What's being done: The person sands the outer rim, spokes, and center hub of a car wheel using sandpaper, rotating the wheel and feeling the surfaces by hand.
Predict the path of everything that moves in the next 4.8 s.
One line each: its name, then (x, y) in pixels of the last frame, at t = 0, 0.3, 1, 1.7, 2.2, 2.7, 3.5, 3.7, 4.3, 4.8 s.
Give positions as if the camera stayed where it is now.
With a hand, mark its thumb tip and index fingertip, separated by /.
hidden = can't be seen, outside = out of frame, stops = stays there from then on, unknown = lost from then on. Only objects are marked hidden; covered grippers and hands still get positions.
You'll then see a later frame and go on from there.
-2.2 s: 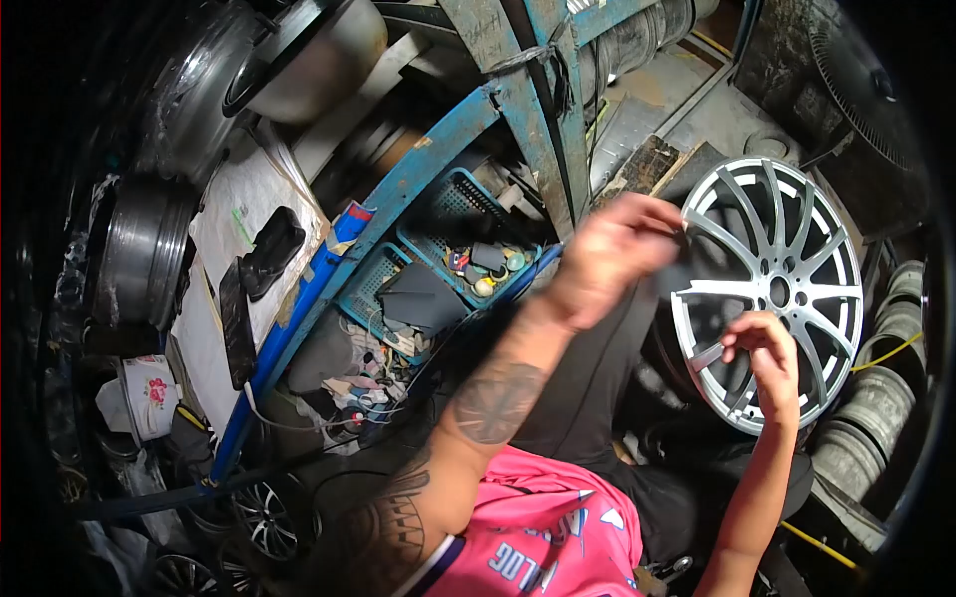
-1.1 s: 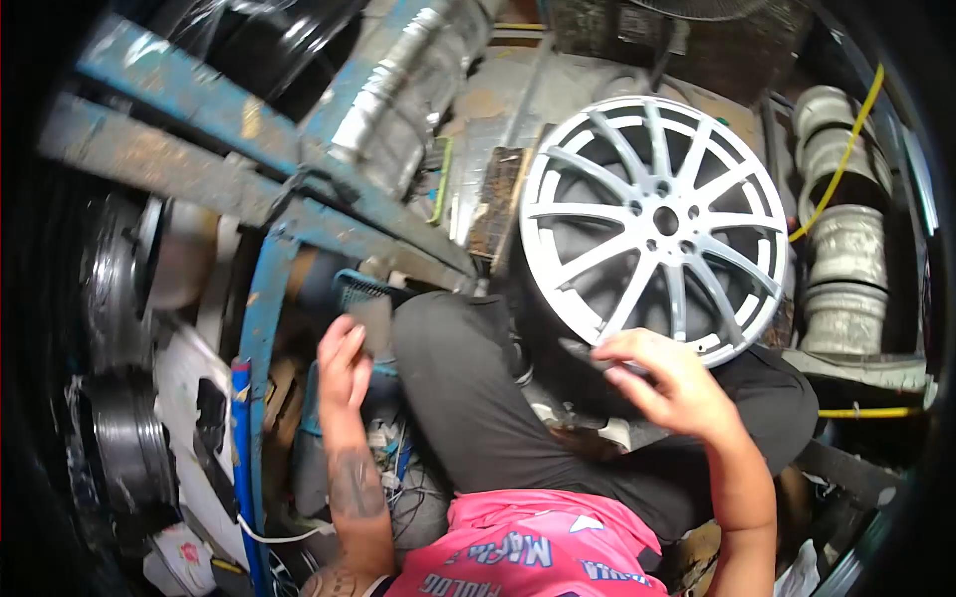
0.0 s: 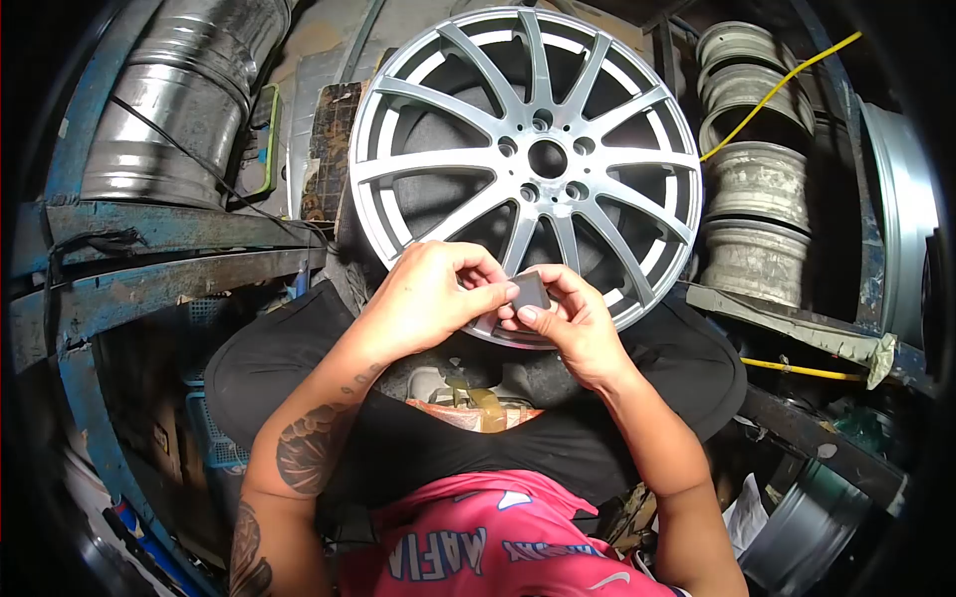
grey sandpaper square: (529, 293) (530, 291) (499, 321) (503, 317) (497, 314) (494, 314) (516, 318) (505, 325) (510, 319) (544, 288)
left hand: (513, 293)/(501, 295) (489, 271)/(483, 259) (434, 196)/(429, 157) stops
right hand: (521, 310)/(517, 276) (509, 303)/(512, 290) (490, 334)/(500, 318) (485, 332)/(506, 319) (476, 327)/(498, 314) (477, 327)/(502, 313) (505, 323)/(527, 315) (488, 335)/(508, 323) (488, 332)/(511, 318) (521, 286)/(539, 299)

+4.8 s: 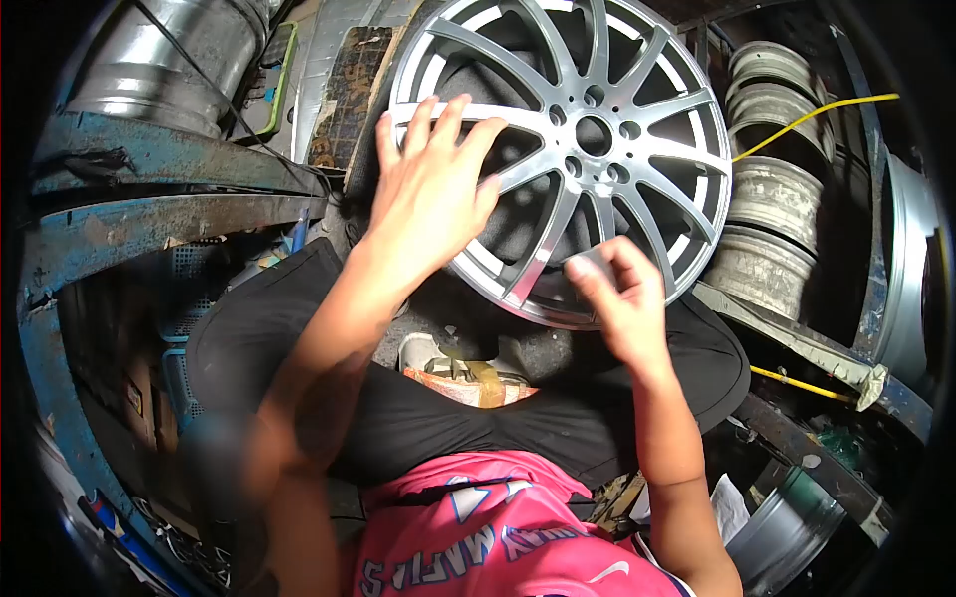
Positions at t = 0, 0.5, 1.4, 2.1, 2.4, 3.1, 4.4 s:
grey sandpaper square: (592, 267) (598, 261) (585, 276) (568, 286) (553, 294) (546, 296) (543, 298)
left hand: (485, 179)/(492, 117) (511, 292)/(549, 195) (507, 281)/(553, 194) (510, 190)/(495, 142) (511, 190)/(493, 143) (512, 189)/(488, 153) (511, 190)/(490, 154)
right hand: (570, 262)/(583, 278) (576, 260)/(576, 242) (565, 292)/(582, 280) (543, 299)/(545, 271) (538, 298)/(536, 284) (527, 299)/(534, 292) (522, 307)/(536, 297)

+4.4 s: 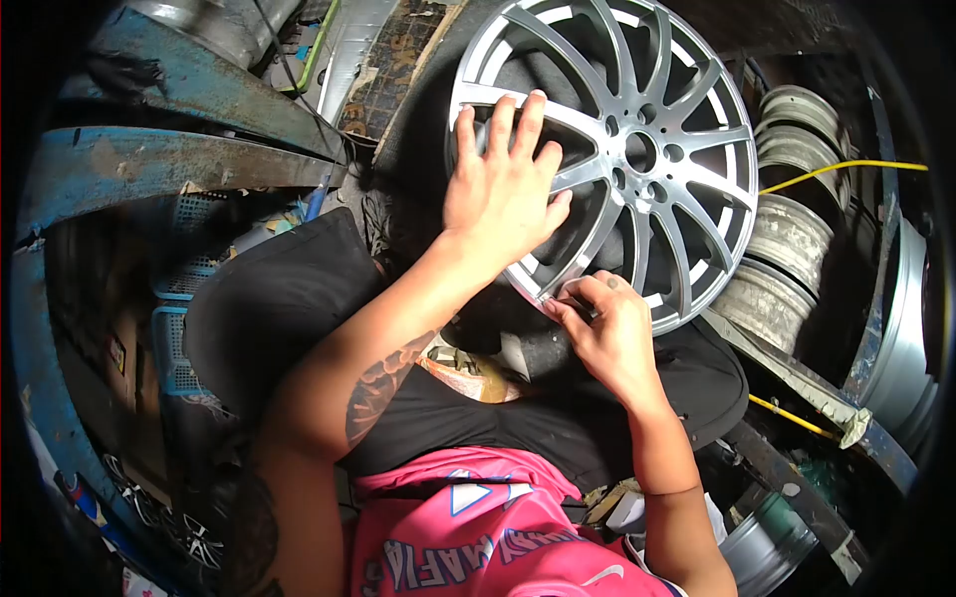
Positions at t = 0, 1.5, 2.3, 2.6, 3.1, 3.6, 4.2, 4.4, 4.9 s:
grey sandpaper square: (577, 303) (576, 302) (566, 295) (628, 300) (681, 255) (681, 238) (732, 212) (733, 225) (697, 229)
left hand: (561, 191)/(547, 151) (558, 191)/(548, 147) (557, 192)/(548, 150) (561, 208)/(572, 160) (545, 292)/(606, 209) (575, 202)/(560, 165) (583, 301)/(597, 213) (564, 266)/(600, 232) (553, 303)/(624, 214)
right hand: (555, 309)/(570, 301) (554, 308)/(570, 302) (554, 309)/(566, 302) (599, 294)/(611, 290) (691, 233)/(688, 237) (691, 223)/(691, 230) (737, 192)/(730, 192) (748, 211)/(739, 209) (711, 239)/(705, 211)

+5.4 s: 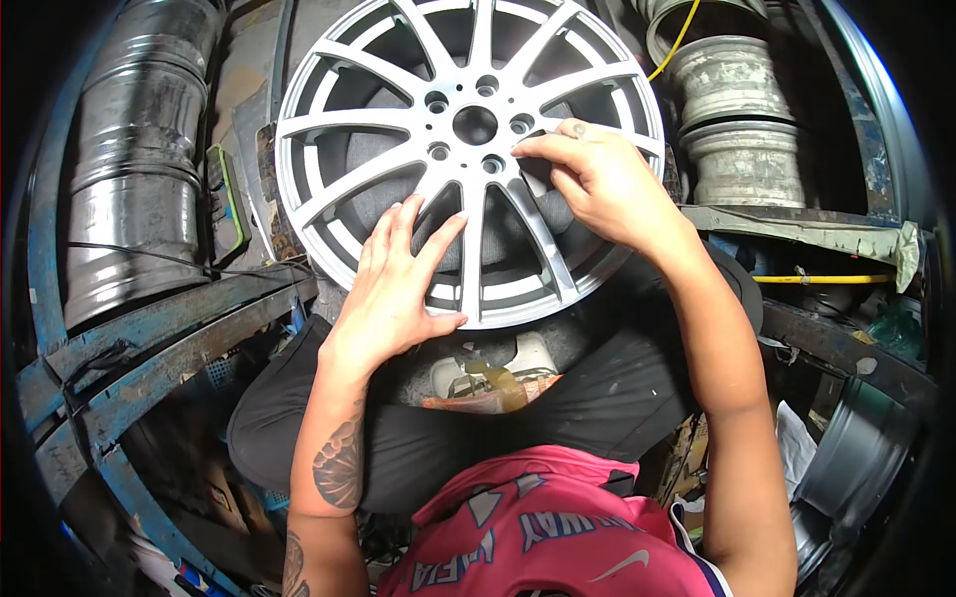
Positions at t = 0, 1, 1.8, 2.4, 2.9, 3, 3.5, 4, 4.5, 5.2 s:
grey sandpaper square: (538, 167) (499, 108) hidden hidden (469, 100) (499, 93) (485, 113) (447, 173) (453, 178) (458, 163)
left hand: (452, 318)/(459, 216) (462, 225)/(430, 170) (622, 306)/(616, 283) (691, 296)/(690, 267) (557, 208)/(568, 174) (432, 111)/(431, 79) (386, 99)/(393, 34) (307, 82)/(303, 65) (369, 114)/(350, 95) (427, 168)/(397, 143)
right hand: (552, 168)/(524, 146) (514, 139)/(517, 109) (474, 196)/(442, 176) (483, 203)/(441, 171) (464, 127)/(444, 116) (492, 95)/(490, 103) (464, 139)/(466, 131) (452, 185)/(433, 168) (482, 203)/(439, 168) (462, 173)/(470, 162)

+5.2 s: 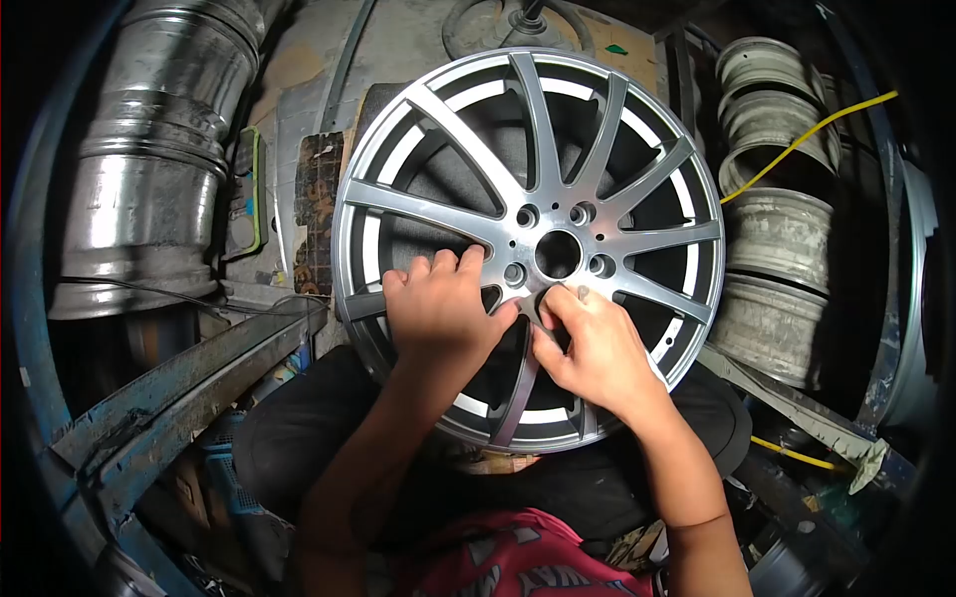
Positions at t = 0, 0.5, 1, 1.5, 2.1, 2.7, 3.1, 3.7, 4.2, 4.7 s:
grey sandpaper square: (541, 315) (530, 315) (522, 310) (570, 280) (568, 324) (522, 310) (515, 313) (525, 303) (534, 302) (532, 295)
left hand: (501, 294)/(476, 253) (471, 284)/(461, 254) (468, 284)/(461, 253) (497, 296)/(475, 255) (497, 293)/(480, 251) (473, 294)/(472, 253) stops
right hand: (542, 328)/(554, 319) (530, 326)/(515, 304) (525, 325)/(506, 301) (560, 308)/(547, 276) (544, 329)/(550, 308) (535, 327)/(506, 297) (540, 340)/(514, 301) (552, 327)/(515, 299) (532, 318)/(535, 316) (528, 314)/(515, 299)

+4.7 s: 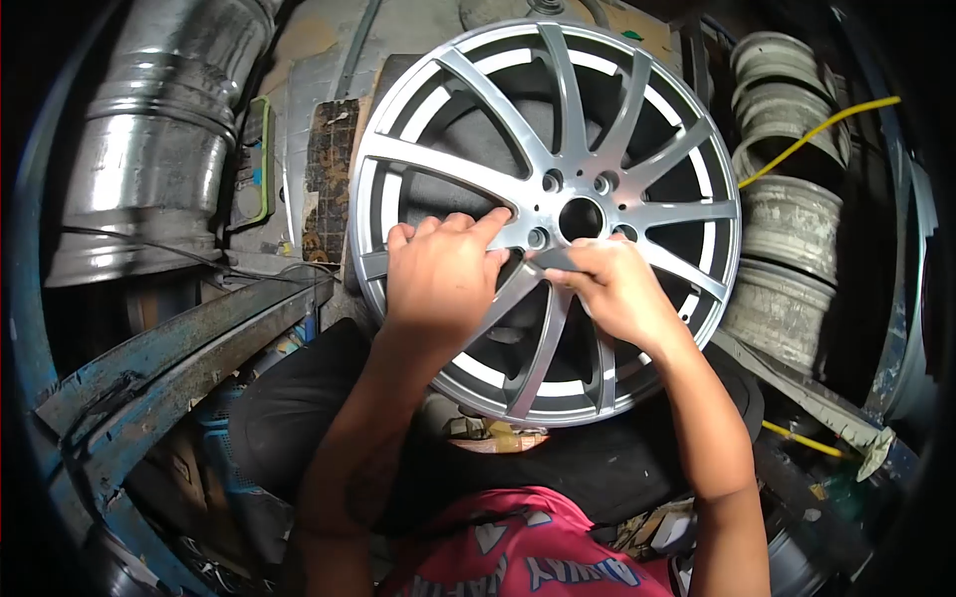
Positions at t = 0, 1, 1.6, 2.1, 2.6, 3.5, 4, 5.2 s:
grey sandpaper square: (556, 260) (569, 274) (546, 275) (542, 274) (546, 278) (595, 227) (549, 273) (574, 245)
left hand: (497, 257)/(499, 215) (500, 253)/(494, 214) (496, 254)/(500, 212) (499, 254)/(499, 211) (499, 256)/(500, 213) (501, 257)/(524, 228) (505, 281)/(515, 251) (480, 284)/(530, 254)
right hand: (552, 278)/(538, 263) (568, 289)/(568, 271) (555, 298)/(534, 270) (561, 294)/(529, 262) (561, 302)/(538, 268) (586, 248)/(605, 239) (554, 295)/(547, 266) (578, 260)/(566, 244)

